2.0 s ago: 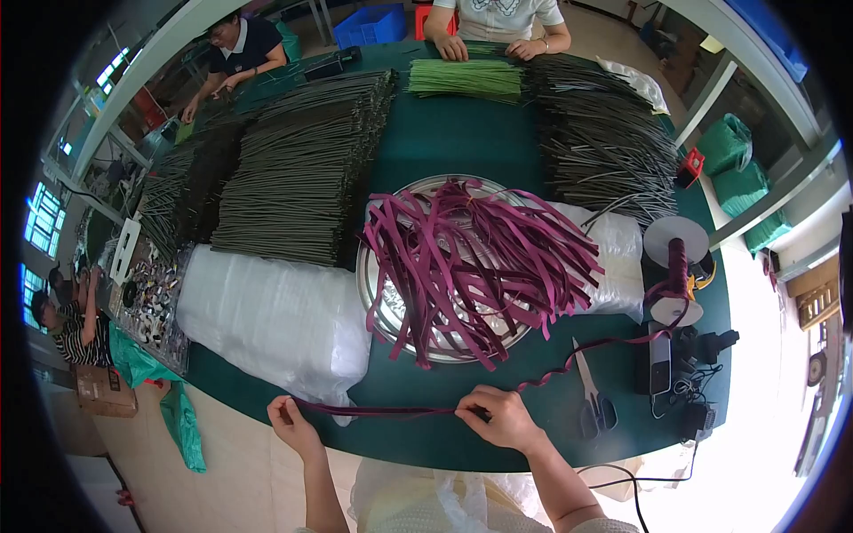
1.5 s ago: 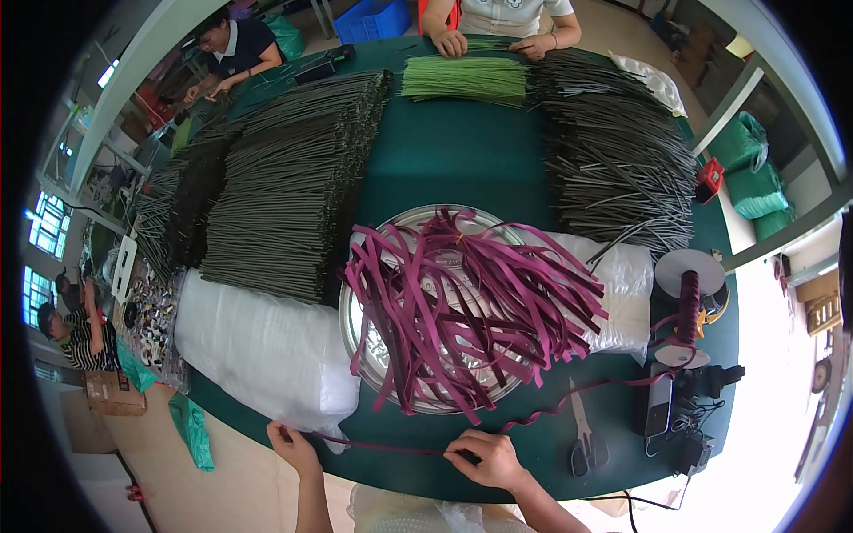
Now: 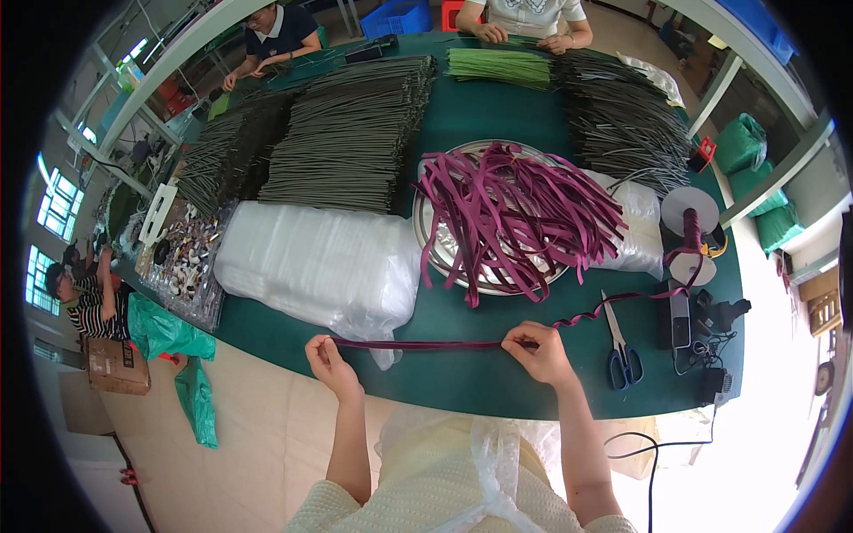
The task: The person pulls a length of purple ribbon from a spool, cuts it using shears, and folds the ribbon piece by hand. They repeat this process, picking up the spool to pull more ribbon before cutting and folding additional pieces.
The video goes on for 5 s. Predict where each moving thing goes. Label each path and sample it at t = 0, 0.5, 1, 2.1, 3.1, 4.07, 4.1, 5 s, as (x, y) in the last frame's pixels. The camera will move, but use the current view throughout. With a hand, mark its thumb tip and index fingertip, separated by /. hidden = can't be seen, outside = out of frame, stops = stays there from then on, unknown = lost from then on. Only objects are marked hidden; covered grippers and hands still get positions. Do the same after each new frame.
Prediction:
long purple ribbon: (467, 345) (464, 345) (461, 345) (465, 342) (457, 341) (451, 342) (454, 342) (524, 330)

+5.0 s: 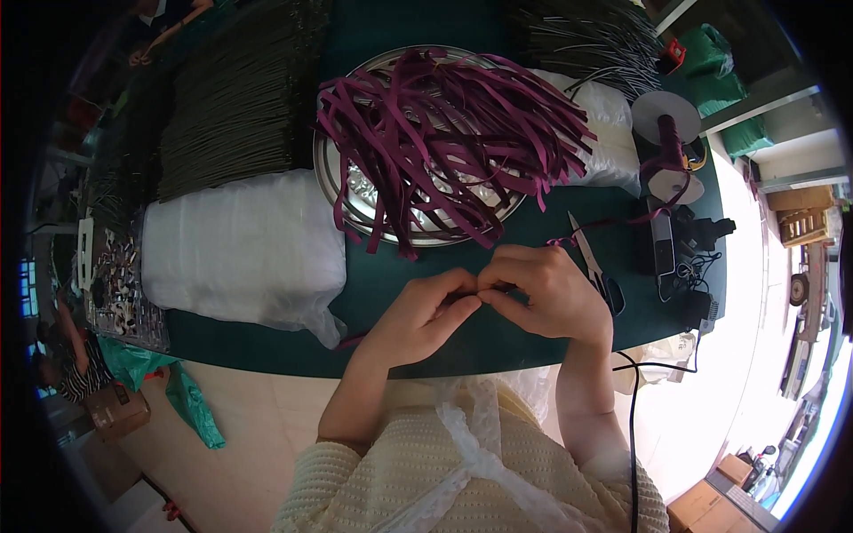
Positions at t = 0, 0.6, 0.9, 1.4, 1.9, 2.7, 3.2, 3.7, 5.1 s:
blue-handled shears: (594, 272) (594, 272) (594, 272) (594, 276) (550, 363) (476, 353) (475, 353) (477, 352) (513, 346)
long purple ribbon: (480, 286) (481, 291) (504, 244) (496, 237) (493, 239) (494, 262) (490, 265) (492, 266) (578, 257)
left hand: (476, 304)/(473, 301) (473, 302)/(471, 301) (457, 283)/(456, 283) (427, 281)/(427, 285) (419, 283)/(421, 286) (416, 304)/(422, 309) (417, 306)/(421, 311) (421, 308)/(423, 313) (412, 295)/(420, 294)
right hand: (492, 295)/(494, 290) (494, 299)/(494, 291) (572, 268)/(578, 247) (606, 305)/(614, 287) (550, 403)/(550, 371) (490, 396)/(470, 354) (495, 392)/(470, 358) (490, 386)/(475, 359) (525, 368)/(533, 348)

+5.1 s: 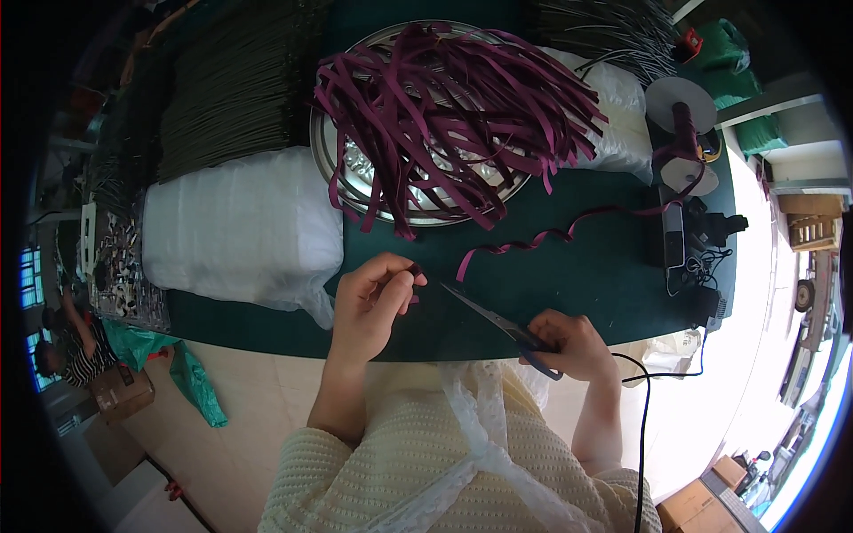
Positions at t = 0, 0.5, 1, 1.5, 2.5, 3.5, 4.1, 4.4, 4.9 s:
blue-handled shears: (514, 333) (537, 284) (583, 303) stops
long purple ribbon: (565, 235) (565, 235) (565, 235) (565, 235) (565, 235) (570, 229) (620, 224) (610, 218) (605, 216)
short purple ribbon piece: (413, 273) (433, 269) (470, 307) (469, 285) (435, 241) (223, 227) (316, 225) (450, 212) (466, 223)
left hand: (410, 276)/(418, 275) (423, 272)/(435, 270) (463, 313)/(477, 317) (458, 299)/(476, 310) (344, 304)/(348, 296) (205, 259)/(213, 241) (421, 236)/(416, 211) (447, 226)/(446, 201) (453, 234)/(458, 210)
right hand: (525, 357)/(535, 336) (554, 292)/(561, 277) (483, 323)/(486, 311) (479, 310)/(480, 295) (596, 195)/(592, 201) (471, 269)/(460, 257) (472, 258)/(480, 243) (464, 243)/(472, 225) (469, 239)/(479, 233)

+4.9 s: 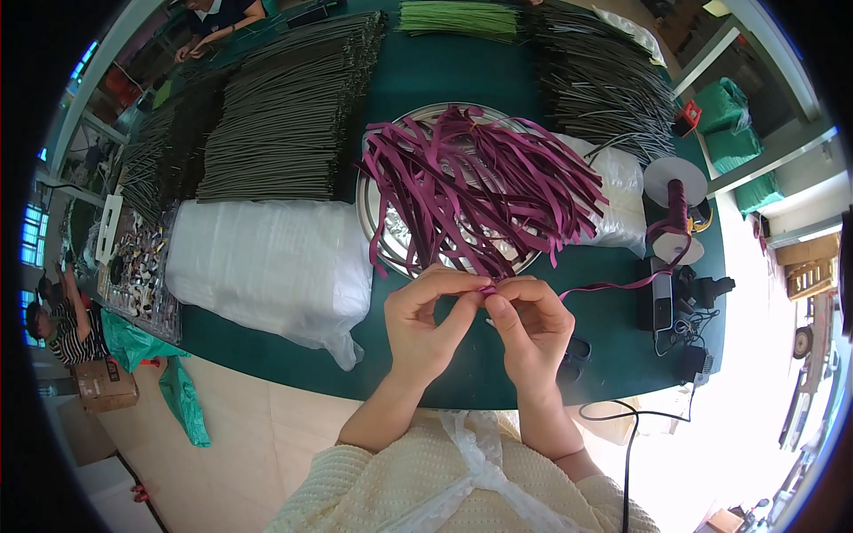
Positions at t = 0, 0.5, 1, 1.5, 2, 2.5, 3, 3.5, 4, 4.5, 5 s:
white spool of purple ribbon: (677, 209) (677, 209) (681, 211) (700, 178) (745, 151) (608, 396) (614, 425) (636, 401) (629, 368) (623, 354) (600, 329)
long purple ribbon: (593, 288) (594, 283) (572, 282) (452, 338) (628, 250) (555, 268) (470, 290) (469, 274) (377, 325) (458, 345) (425, 302)
left hand: (474, 297)/(481, 279) (481, 301)/(485, 287) (399, 296)/(404, 296) (285, 308)/(293, 318) (522, 273)/(527, 266) (538, 248)/(539, 248) (414, 235)/(419, 234) (385, 270)/(382, 265) (282, 340)/(290, 326) (424, 374)/(431, 374) (396, 342)/(399, 331)
right hand: (488, 302)/(496, 298) (488, 298)/(496, 294) (689, 257)/(694, 242) (726, 227)/(726, 219) (827, 246)/(817, 200) (750, 356)/(713, 350) (702, 393)/(676, 385) (739, 365)/(707, 365) (746, 373)/(708, 370) (703, 377)/(681, 372) (658, 341)/(640, 328)

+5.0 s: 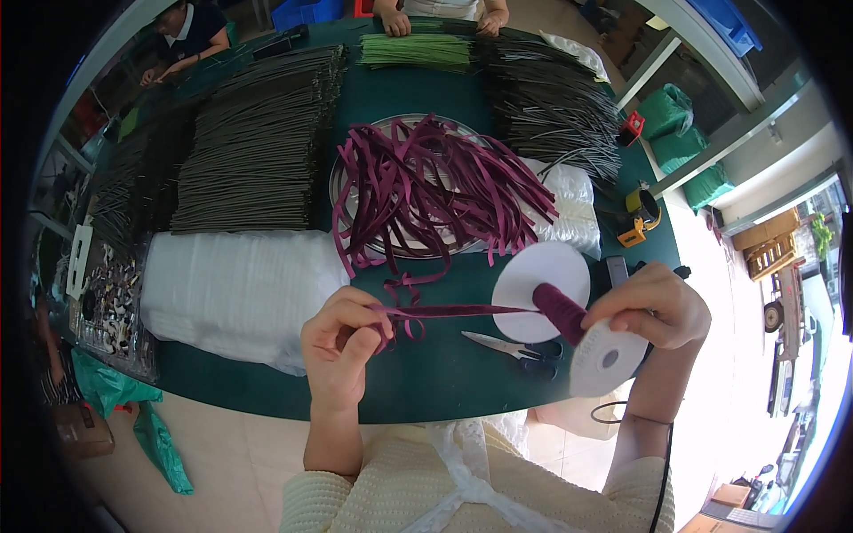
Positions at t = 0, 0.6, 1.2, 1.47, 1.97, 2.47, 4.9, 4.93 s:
white spool of purple ribbon: (570, 320) (601, 266) (620, 371) (606, 258) (613, 371) (707, 201) (675, 226) (685, 222)
long purple ribbon: (413, 312) (412, 294) (393, 293) (389, 297) (364, 336) (344, 272) (351, 275) (357, 284)
left hand: (393, 349)/(393, 341) (309, 349)/(317, 347) (300, 287)/(296, 287) (238, 315)/(241, 314) (267, 313)/(265, 315) (278, 332)/(274, 337) (184, 337)/(187, 336) (187, 337)/(190, 336)
right hand: (625, 314)/(606, 306) (643, 273)/(628, 263) (691, 362)/(673, 370) (663, 254)/(653, 239) (718, 372)/(704, 379) (775, 277)/(778, 240) (750, 258)/(749, 245) (759, 257)/(762, 243)

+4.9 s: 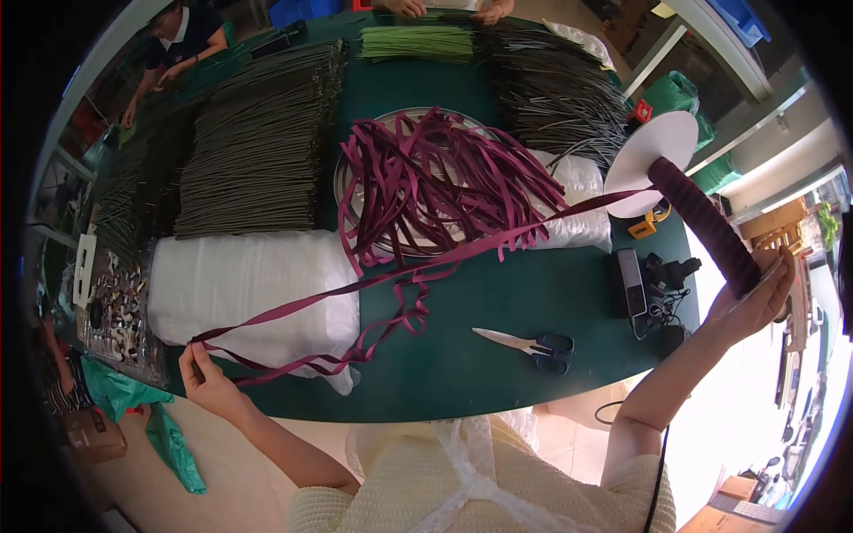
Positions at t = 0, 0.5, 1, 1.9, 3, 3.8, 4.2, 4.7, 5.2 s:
white spool of purple ribbon: (704, 221) (723, 228) (665, 192) (636, 198) stops
long purple ribbon: (367, 282) (437, 334) (518, 371) (475, 280) (470, 282) stops
left hand: (195, 344)/(198, 343) (296, 380)/(292, 364) (470, 441)/(475, 410) (476, 330)/(475, 323) (466, 330)/(466, 320) (467, 331)/(466, 321) (464, 327)/(461, 318) (462, 321)/(462, 312) (451, 321)/(451, 308)
right hand: (775, 260)/(778, 245) (769, 280)/(771, 267) (698, 210)/(699, 203) (605, 244)/(610, 229) (484, 337)/(484, 322) (479, 341)/(488, 328) (475, 336)/(482, 323) (475, 329)/(480, 318) (468, 328)/(467, 316)

